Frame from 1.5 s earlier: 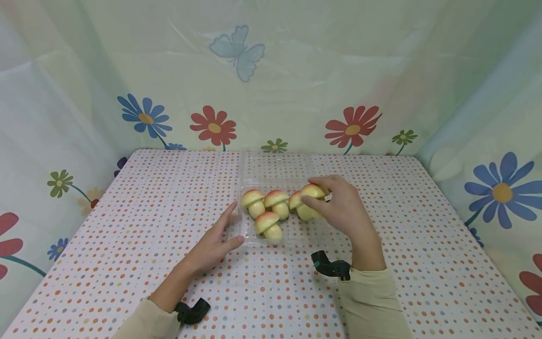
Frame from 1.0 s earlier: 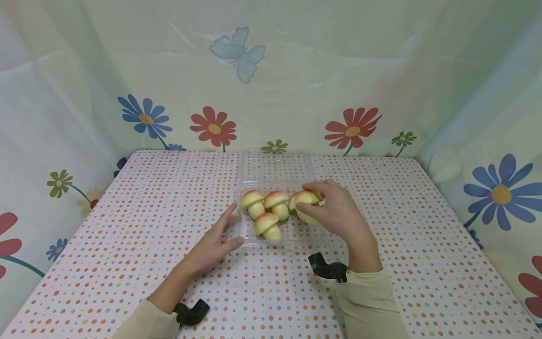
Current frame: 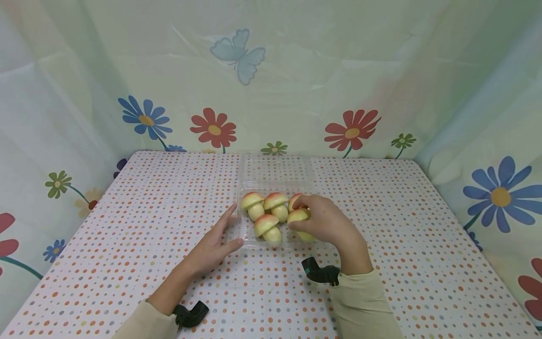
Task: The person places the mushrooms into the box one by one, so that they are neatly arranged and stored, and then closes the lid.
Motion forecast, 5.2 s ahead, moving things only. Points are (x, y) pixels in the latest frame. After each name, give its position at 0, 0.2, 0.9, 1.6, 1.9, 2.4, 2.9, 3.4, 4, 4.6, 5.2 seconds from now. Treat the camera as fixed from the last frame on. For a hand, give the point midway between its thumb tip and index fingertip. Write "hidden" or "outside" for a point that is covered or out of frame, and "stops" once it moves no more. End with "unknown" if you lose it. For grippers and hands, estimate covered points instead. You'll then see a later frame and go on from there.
right hand: (303, 219) (302, 219) (299, 222) (298, 223) (298, 223) (300, 221) (300, 213) (311, 197) (320, 190) (328, 182) (331, 184)

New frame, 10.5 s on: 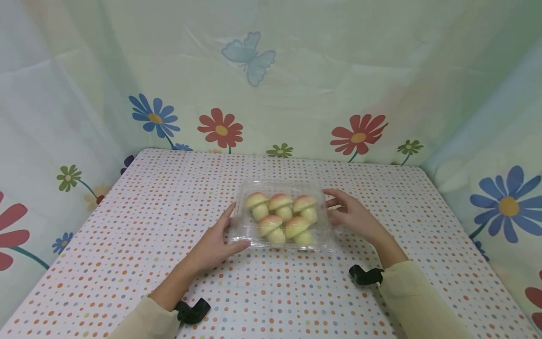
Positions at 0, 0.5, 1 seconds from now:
right hand: (337, 200) (341, 213) (340, 223)

